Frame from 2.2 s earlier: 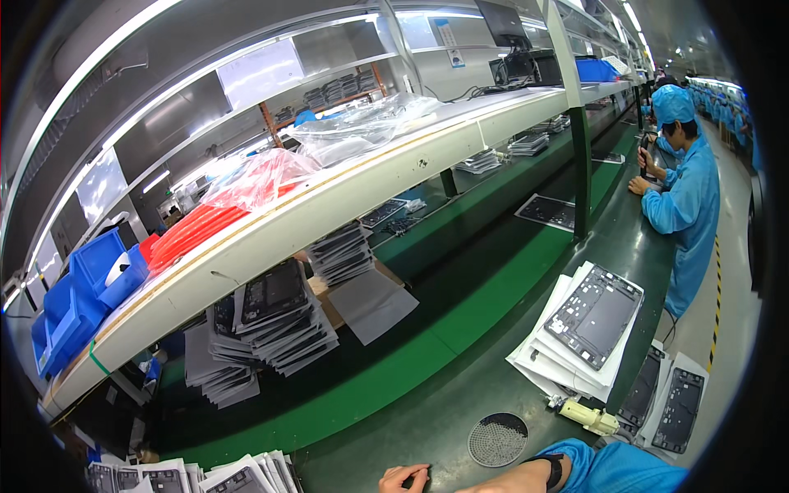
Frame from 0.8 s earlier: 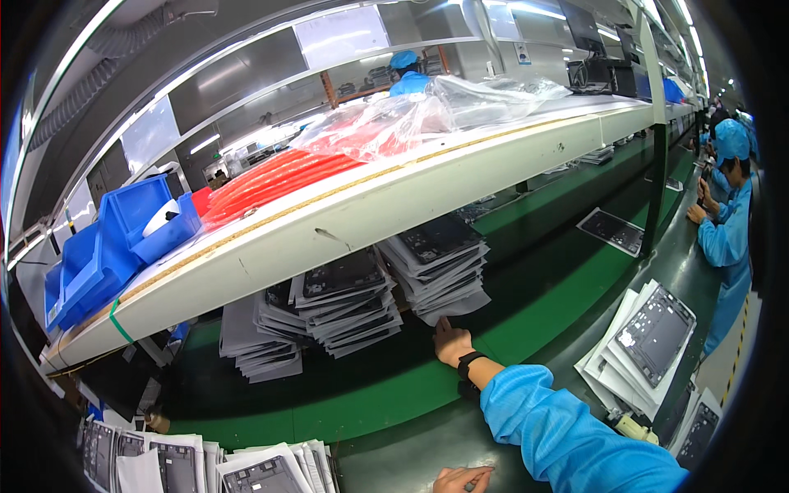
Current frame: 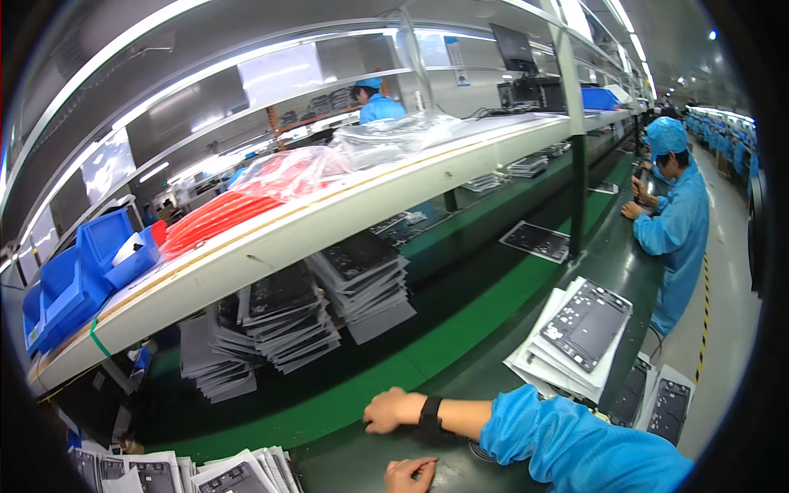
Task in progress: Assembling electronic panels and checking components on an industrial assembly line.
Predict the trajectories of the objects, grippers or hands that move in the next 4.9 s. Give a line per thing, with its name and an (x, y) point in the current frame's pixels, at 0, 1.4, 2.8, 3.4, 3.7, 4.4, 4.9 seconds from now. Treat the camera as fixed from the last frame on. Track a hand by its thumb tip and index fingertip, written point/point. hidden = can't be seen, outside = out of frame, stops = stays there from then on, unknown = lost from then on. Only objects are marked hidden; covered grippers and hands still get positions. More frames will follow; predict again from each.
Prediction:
left hand: (432, 464)/(433, 460) (393, 466)/(402, 482) (411, 477)/(414, 487) (415, 477)/(417, 491) (415, 477)/(418, 490) (409, 487)/(411, 476) (415, 478)/(419, 489)
right hand: (374, 431)/(368, 420) (403, 485)/(389, 466) outside/(388, 475) outside/(387, 475) outside/(385, 476) outside/(387, 474) outside/(392, 473)

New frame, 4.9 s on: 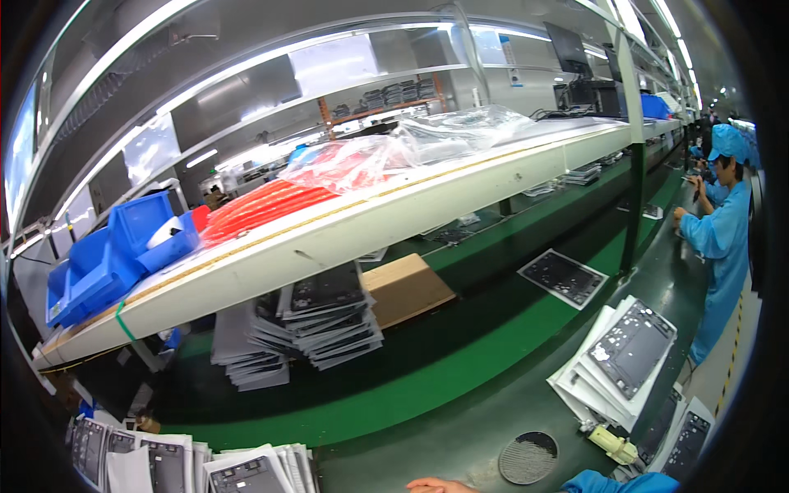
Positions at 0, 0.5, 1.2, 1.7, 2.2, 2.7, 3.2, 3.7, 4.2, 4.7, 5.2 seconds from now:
left hand: (431, 492)/outside outside/(424, 487) (412, 487)/outside (423, 488)/outside (387, 479)/outside (389, 492)/outside (409, 480)/outside (410, 481)/(421, 492) (433, 474)/(447, 479) outside outside
right hand: outside/(408, 486) outside/(399, 487) outside/(402, 489) outside/(403, 491) outside/(407, 481) outside outside outside outside/(432, 488) (503, 477)/(491, 445) (539, 335)/(539, 332)

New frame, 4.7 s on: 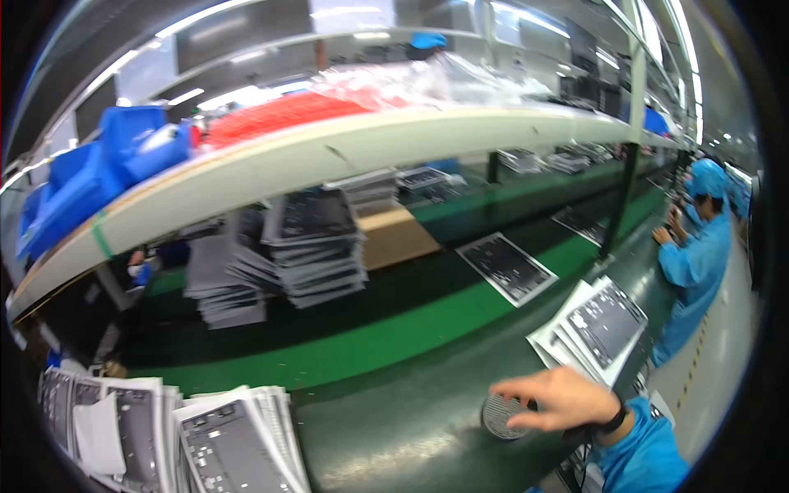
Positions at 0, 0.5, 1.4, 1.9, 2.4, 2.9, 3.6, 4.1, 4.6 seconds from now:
dark tablet chassis panel: (507, 267) (507, 267) (497, 269) (491, 270) (489, 268) (487, 270) (468, 272) (465, 310) (340, 415)
left hand: outside outside outside outside outside outside outside (438, 446)/(443, 430) (330, 460)/(317, 441)
right hand: (512, 423)/(501, 388) (533, 295)/(532, 292) (509, 307)/(509, 300) (498, 308)/(497, 301) (493, 306)/(494, 301) (494, 307)/(493, 304) (475, 296)/(474, 291) (465, 339)/(465, 333) (452, 379)/(455, 347)

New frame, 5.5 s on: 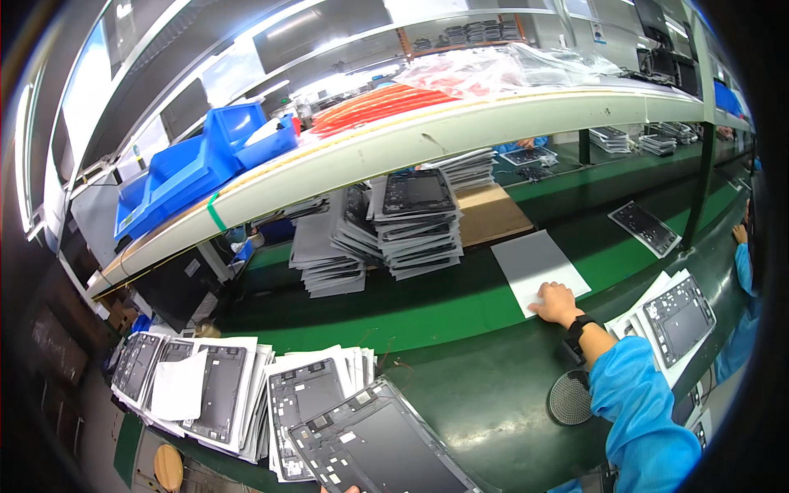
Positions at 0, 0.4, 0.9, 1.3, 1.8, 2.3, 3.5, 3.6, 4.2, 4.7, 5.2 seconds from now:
dark tablet chassis panel: (380, 451) (381, 454) (391, 462) (390, 435) (349, 433) (320, 439) (465, 427) (470, 420) (362, 405) (303, 407) (320, 398)
white protective sheet: (539, 270) (534, 270) (533, 275) (525, 274) (507, 289) (473, 406) (468, 422) (473, 416) (365, 399) (305, 403) (320, 395)
left hand: (348, 486)/(353, 478) (351, 491)/(346, 474) outside/(351, 474) (335, 454)/(344, 453) (306, 464)/(315, 453) (298, 478)/(301, 471) (422, 485)/(424, 463) (433, 474)/(437, 459) (313, 437)/(308, 415) (241, 439)/(237, 431) (315, 448)/(309, 430)
right hand: (535, 307)/(545, 297) (527, 312)/(533, 306) (517, 318)/(530, 307) (508, 315)/(512, 311) (490, 330)/(495, 328) (472, 480)/(478, 478) (507, 435)/(520, 420) (513, 427)/(524, 417) (500, 434)/(509, 427) (490, 439)/(494, 432) (482, 442)/(486, 434)

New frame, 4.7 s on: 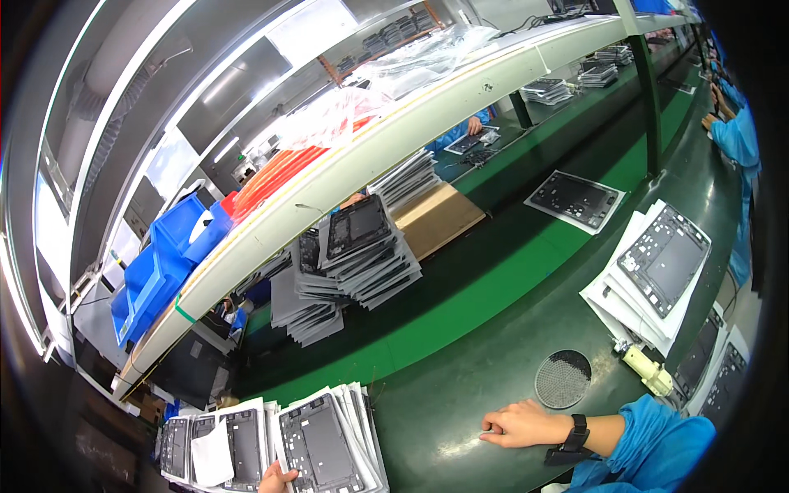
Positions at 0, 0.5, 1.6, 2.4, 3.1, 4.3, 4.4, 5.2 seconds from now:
left hand: (276, 490)/(272, 483) (326, 482)/(317, 468) (498, 392)/(500, 387) (501, 394)/(503, 389) (498, 394)/(501, 390) (507, 387)/(512, 380) (504, 389)/(508, 382) (487, 398)/(492, 392)
right hand: (484, 439)/(490, 430) (477, 444)/(483, 434) (468, 477)/(464, 461) (467, 478)/(462, 461) (469, 475)/(458, 461) (480, 471)/(467, 458) (477, 472)/(462, 460) (462, 478)/(448, 461)

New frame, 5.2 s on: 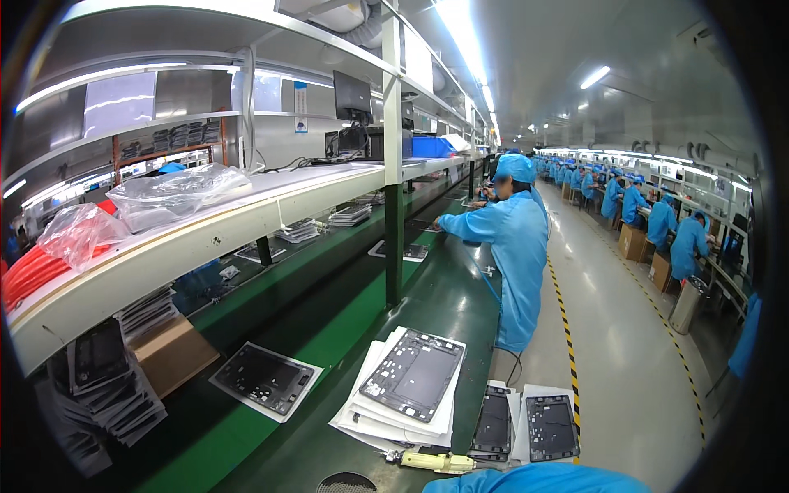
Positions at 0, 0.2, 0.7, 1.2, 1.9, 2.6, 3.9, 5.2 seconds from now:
dark tablet chassis panel with white sheet: (265, 381) (265, 381) (265, 381) (265, 381) (265, 381) (265, 381) (265, 381) (219, 428)
left hand: outside outside outside outside outside outside outside (216, 462)/(218, 465)
right hand: outside outside outside outside outside outside outside (266, 430)/(272, 425)

